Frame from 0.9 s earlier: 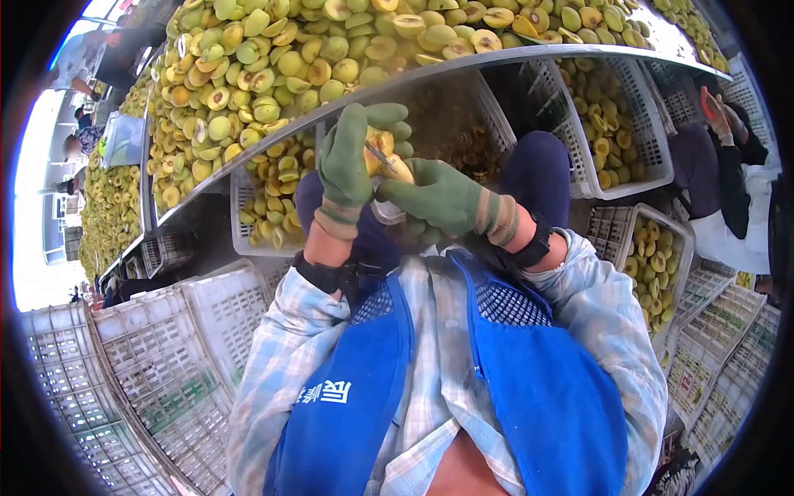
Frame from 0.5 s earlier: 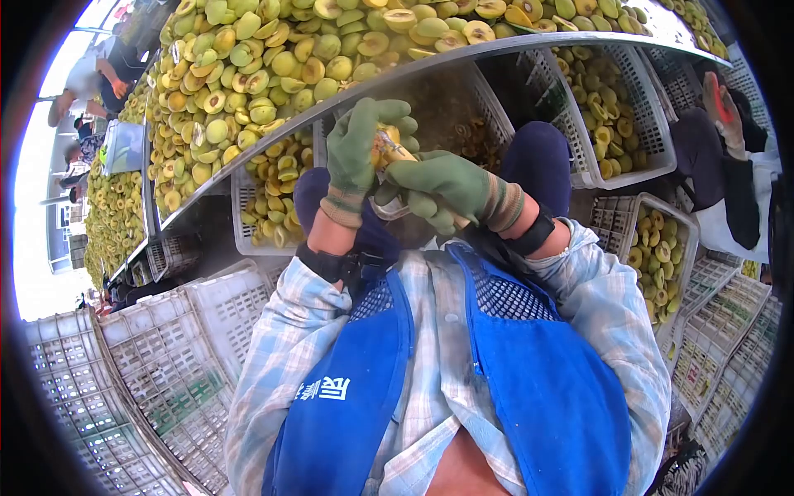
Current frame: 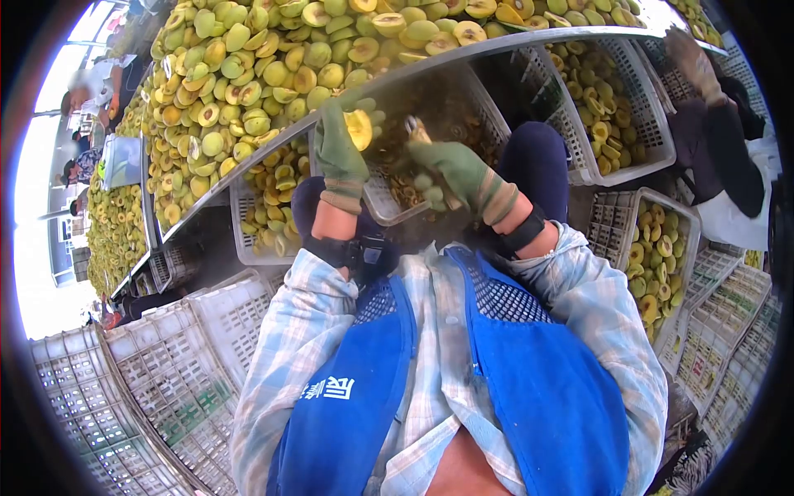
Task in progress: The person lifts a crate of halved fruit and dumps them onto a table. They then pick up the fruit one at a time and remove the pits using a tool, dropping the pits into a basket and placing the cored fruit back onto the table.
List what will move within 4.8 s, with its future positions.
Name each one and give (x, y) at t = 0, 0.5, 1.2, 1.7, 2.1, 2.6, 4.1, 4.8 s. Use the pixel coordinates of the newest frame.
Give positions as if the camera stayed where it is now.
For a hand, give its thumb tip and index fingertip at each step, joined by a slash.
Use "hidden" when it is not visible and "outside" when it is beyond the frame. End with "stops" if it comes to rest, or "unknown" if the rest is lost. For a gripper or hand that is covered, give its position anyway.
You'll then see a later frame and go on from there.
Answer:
wooden-handled pitting tool: (421, 136) (409, 152) (415, 155) (409, 133) (397, 143) (390, 163) (398, 183) (426, 142)
yellow-green fruit half: hidden hidden (324, 81) (310, 93) (354, 130) (357, 148) (386, 158) (271, 170)
left hand: (327, 102)/(354, 94) (293, 115)/(286, 111) (333, 89)/(315, 81) (317, 102)/(300, 67) (317, 127)/(343, 83) (319, 117)/(373, 109) (369, 125)/(401, 125) (258, 158)/(247, 145)
right hand: (411, 143)/(393, 168) (401, 155)/(396, 178) (406, 157)/(400, 177) (395, 144)/(390, 157) (375, 156)/(376, 162) (374, 187)/(388, 185) (397, 190)/(384, 225) (414, 139)/(403, 161)

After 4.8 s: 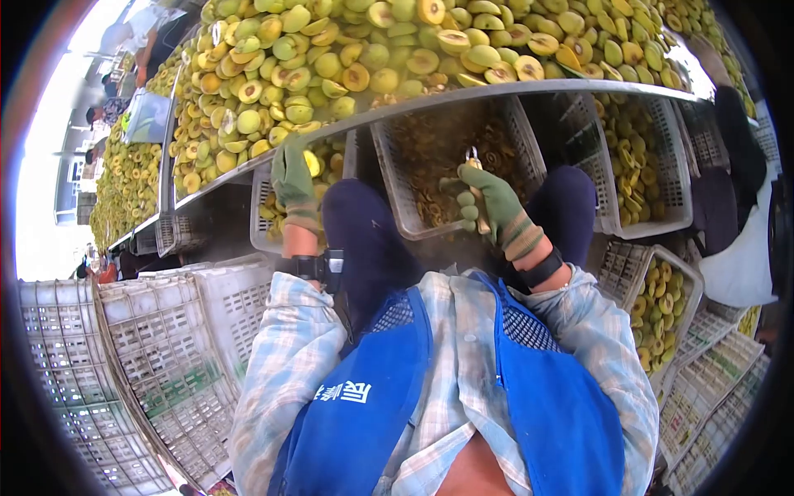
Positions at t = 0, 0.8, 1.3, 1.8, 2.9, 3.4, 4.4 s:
wooden-handled pitting tool: (475, 170) (452, 164) (472, 183) (450, 198) (456, 216) (455, 219) (448, 217)
yellow-green fruit half: hidden (324, 118) (427, 159) (419, 175) (434, 199) stops
left hand: (300, 148)/(291, 133) (334, 133)/(314, 100) (400, 158)/(416, 119) (389, 148)/(426, 129) (435, 165)/(458, 173) (428, 163)/(457, 159) (431, 165)/(458, 163)
right hand: (464, 165)/(448, 184) (442, 169)/(427, 184) (448, 192)/(445, 203) (434, 220)/(439, 221) (446, 241)/(447, 226) (445, 243)/(451, 257) (449, 228)/(432, 253)

